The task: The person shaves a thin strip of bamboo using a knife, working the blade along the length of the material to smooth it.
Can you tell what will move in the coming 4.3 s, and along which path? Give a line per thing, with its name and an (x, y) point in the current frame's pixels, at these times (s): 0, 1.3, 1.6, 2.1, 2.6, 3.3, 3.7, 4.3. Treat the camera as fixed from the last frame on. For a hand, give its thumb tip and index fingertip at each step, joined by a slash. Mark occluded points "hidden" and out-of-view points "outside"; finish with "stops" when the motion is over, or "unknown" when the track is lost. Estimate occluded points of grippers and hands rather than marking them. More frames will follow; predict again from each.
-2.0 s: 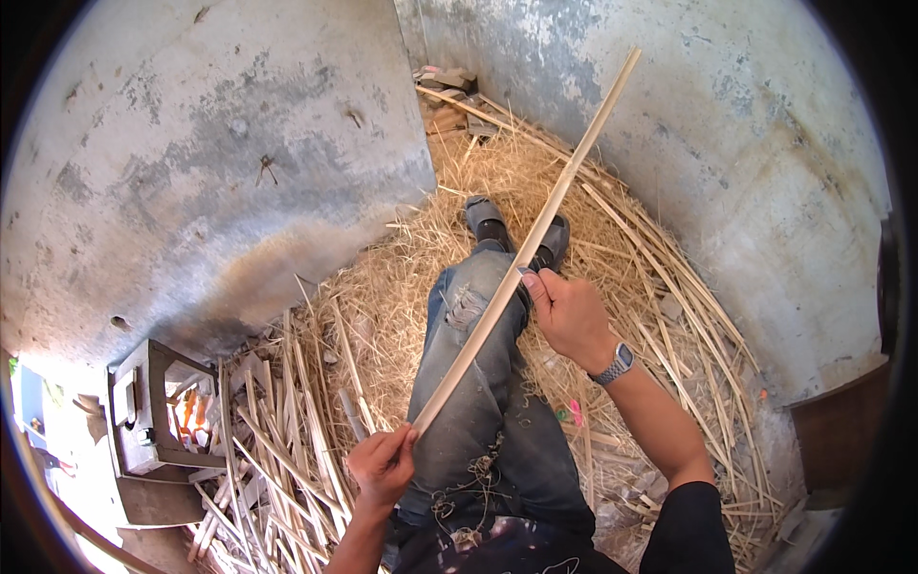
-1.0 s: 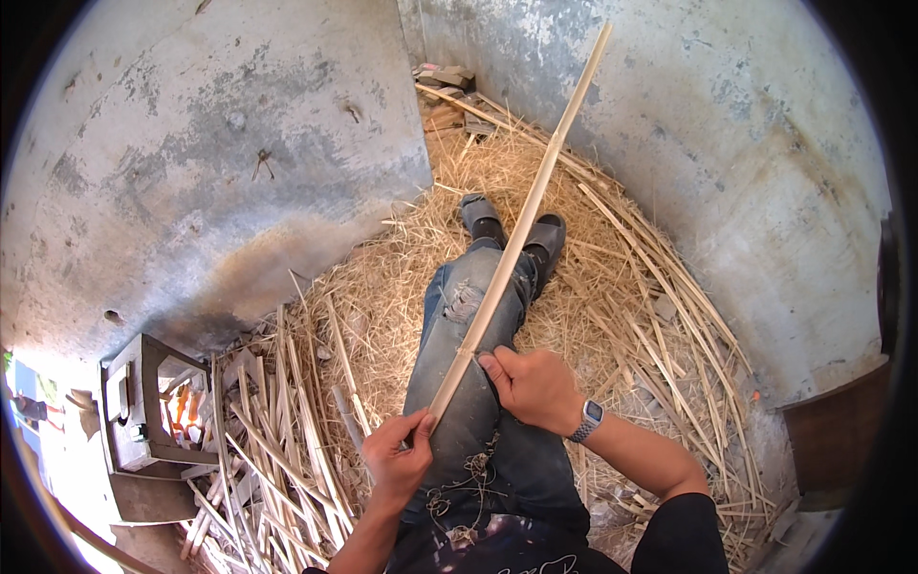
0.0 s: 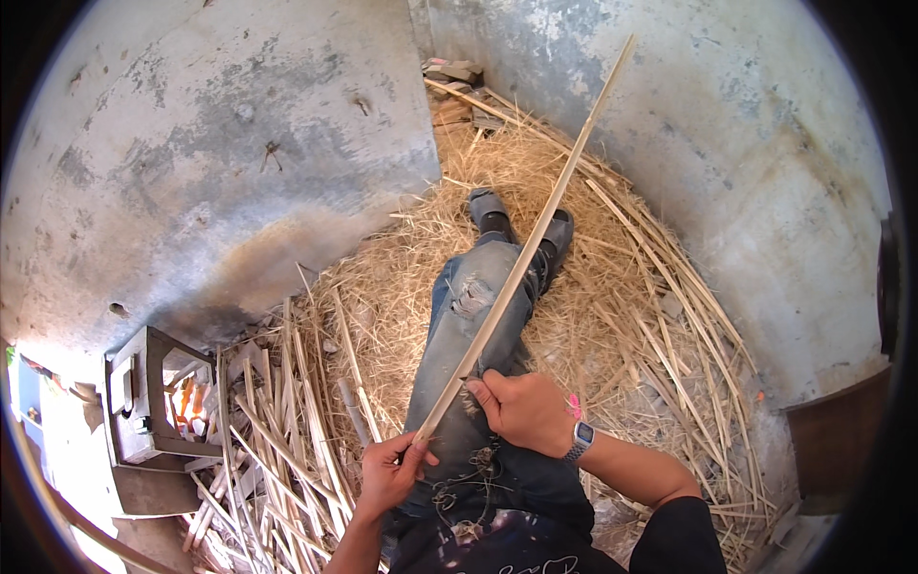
long thin bamboo strip: (535, 238) (536, 229) (536, 228) (543, 226) (522, 223) (528, 236) (538, 270) (530, 276)
small knife with pink handle: (469, 380) (495, 332) (501, 323) (469, 380) (520, 321) (517, 285) (558, 267) (560, 260)
left hand: (426, 440)/(434, 435) (436, 415)/(457, 416) (438, 413)/(459, 413) (435, 408)/(456, 408) (425, 422)/(444, 419) (415, 428)/(420, 419) (357, 450)/(367, 451) (339, 450)/(352, 454)
right hand: (472, 388)/(496, 399) (497, 344)/(512, 358) (501, 339)/(516, 354) (478, 378)/(497, 387) (501, 338)/(515, 341) (517, 299)/(524, 294) (562, 270)/(559, 278) (561, 263)/(570, 281)

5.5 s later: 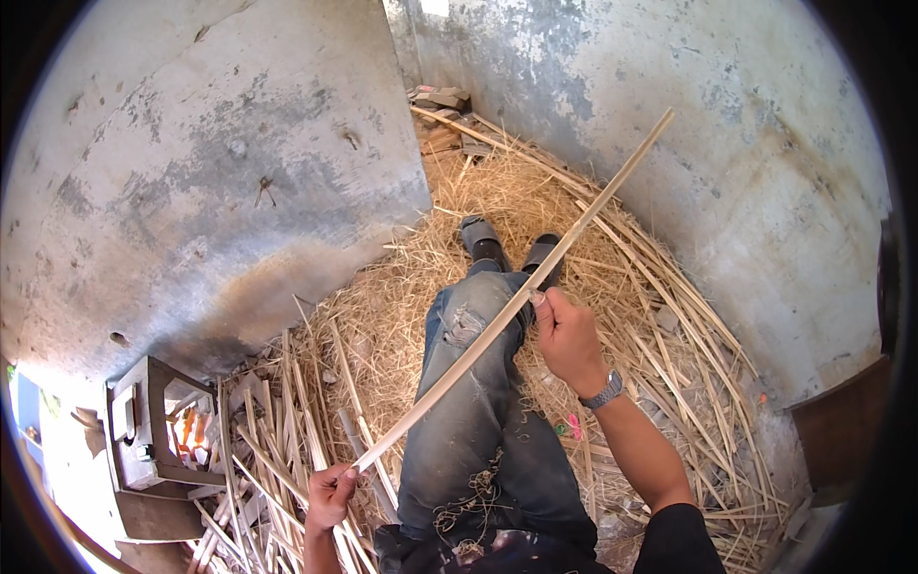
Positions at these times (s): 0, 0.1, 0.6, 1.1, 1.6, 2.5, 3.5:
long thin bamboo strip: (525, 291) (524, 290) (527, 263) (535, 245) (536, 250) (549, 257) (268, 265)
small knife with pink handle: (536, 294) (513, 317) (483, 354) (479, 365) (466, 390) (467, 403) (450, 372)
left hand: (352, 471)/(365, 475) (354, 468)/(368, 473) (388, 456)/(404, 461) (429, 418)/(447, 423) (438, 405)/(456, 409) (428, 406)/(451, 417) (319, 314)/(322, 264)
right hand: (532, 302)/(542, 318) (515, 321)/(527, 333) (487, 358)/(501, 367) (483, 368)/(498, 378) (471, 392)/(484, 400) (479, 392)/(496, 398) (464, 373)/(449, 342)

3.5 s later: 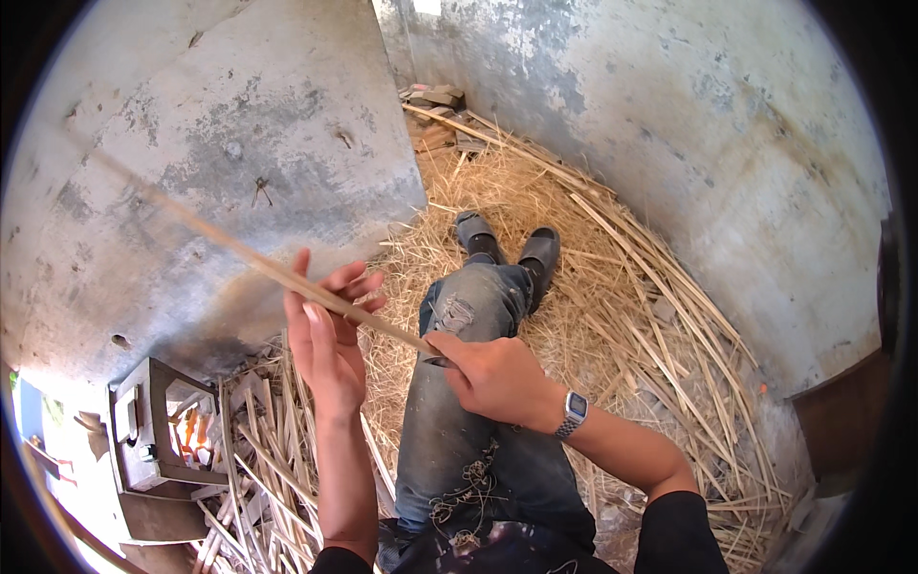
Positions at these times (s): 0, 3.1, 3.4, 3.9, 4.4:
long thin bamboo strip: (258, 263) (368, 243) (377, 249) (401, 248) (465, 243)
small knife with pink handle: (438, 362) hidden (620, 376) (565, 393) (529, 362)
left hand: (305, 306)/(309, 259) (383, 267)/(394, 260) (394, 280)/(404, 272) (419, 277)/(429, 274) (467, 249)/(476, 263)

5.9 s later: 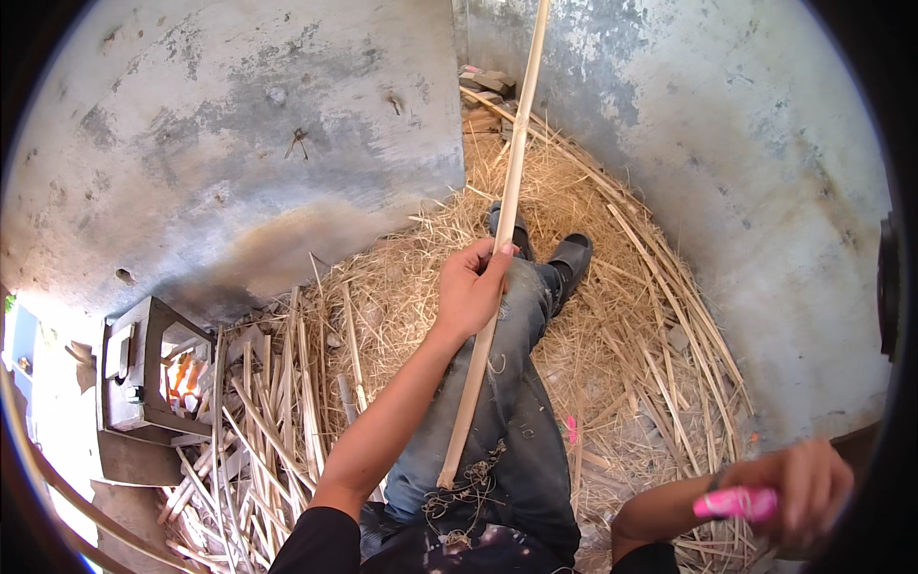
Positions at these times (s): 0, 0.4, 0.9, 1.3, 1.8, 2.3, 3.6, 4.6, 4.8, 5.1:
long thin bamboo strip: (506, 222) (521, 225) (535, 259) (535, 260) (527, 243) (529, 242) (534, 224) stops
small knife with pink handle: (753, 504) (577, 436) (552, 306) (525, 307) (500, 367) (487, 368) (526, 293) (516, 326) (504, 352) (508, 326)
left hand: (512, 245)/(520, 258) (515, 254)/(521, 260) (527, 273)/(528, 273) (525, 273)/(527, 273) (518, 266)/(521, 271) (527, 254)/(526, 259) (535, 224)/(531, 241) stops
right hand: (805, 492)/(799, 495) (576, 390)/(568, 413) (551, 314)/(554, 336) (528, 315)/(542, 336) (504, 359)/(523, 374) (495, 376)/(518, 391) (529, 304)/(545, 315) (514, 339)/(533, 349) (512, 347)/(532, 357) (517, 333)/(534, 341)

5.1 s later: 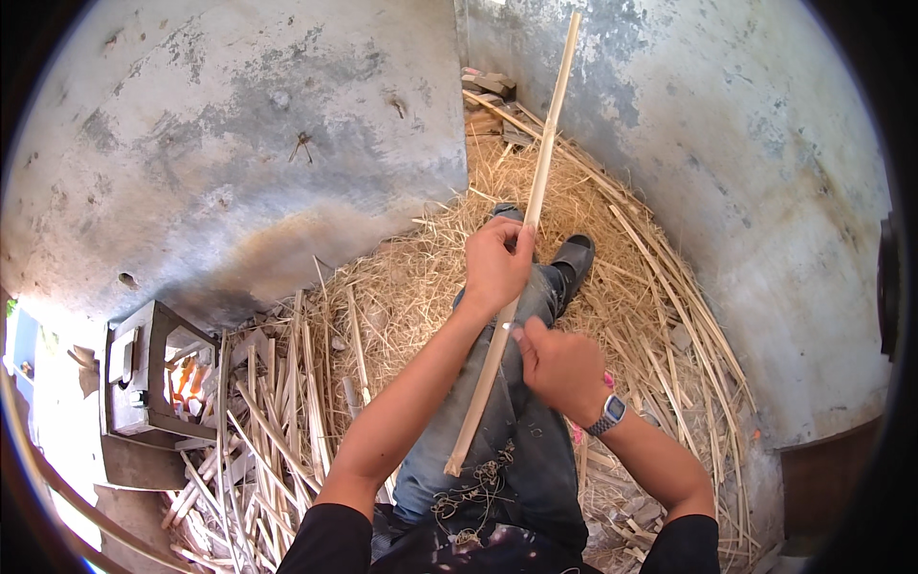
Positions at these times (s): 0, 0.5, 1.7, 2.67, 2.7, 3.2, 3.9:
long thin bamboo strip: (529, 227) (527, 228) (543, 201) (536, 204) (536, 205) (540, 191) (536, 163)
small knife with pink handle: (512, 327) (515, 338) (528, 301) (508, 369) (512, 355) (506, 373) (511, 362)
left hand: (532, 228)/(531, 242) (528, 225)/(531, 242) (542, 198)/(543, 214) (541, 203)/(540, 214) (539, 202)/(539, 213) (539, 189)/(537, 200) (537, 163)/(537, 174)
right hand: (521, 334)/(538, 341) (519, 344)/(536, 353) (527, 319)/(544, 327) (515, 368)/(537, 374) (518, 355)/(540, 362) (514, 367)/(538, 375) (515, 371)/(538, 378)

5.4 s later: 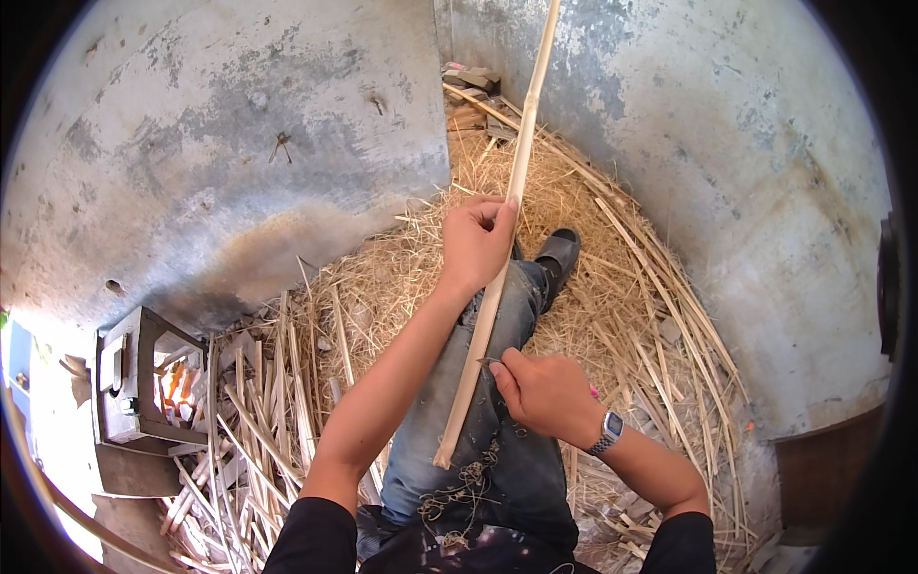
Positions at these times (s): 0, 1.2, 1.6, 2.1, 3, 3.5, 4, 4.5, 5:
long thin bamboo strip: (514, 204) (506, 230) (504, 228) (506, 212) (493, 205) (503, 220) (578, 206) (551, 202) (549, 219)
small knife with pink handle: (489, 362) (483, 357) (488, 350) (463, 401) (451, 448) (514, 387) (577, 326) (525, 313) (493, 331)
left hand: (511, 203)/(512, 220) (501, 231)/(505, 252) (501, 234)/(503, 253) (502, 217)/(504, 236) (489, 207)/(495, 227) (494, 228)/(507, 251) (505, 387)/(492, 334) (480, 352)/(469, 318) (478, 364)/(473, 317)
right hand: (494, 369)/(514, 374) (484, 366)/(510, 377) (492, 350)/(518, 363) (473, 395)/(500, 400) (458, 445)/(486, 446) (473, 393)/(498, 400) (538, 305)/(533, 312) (532, 317)/(535, 334) (495, 335)/(521, 354)

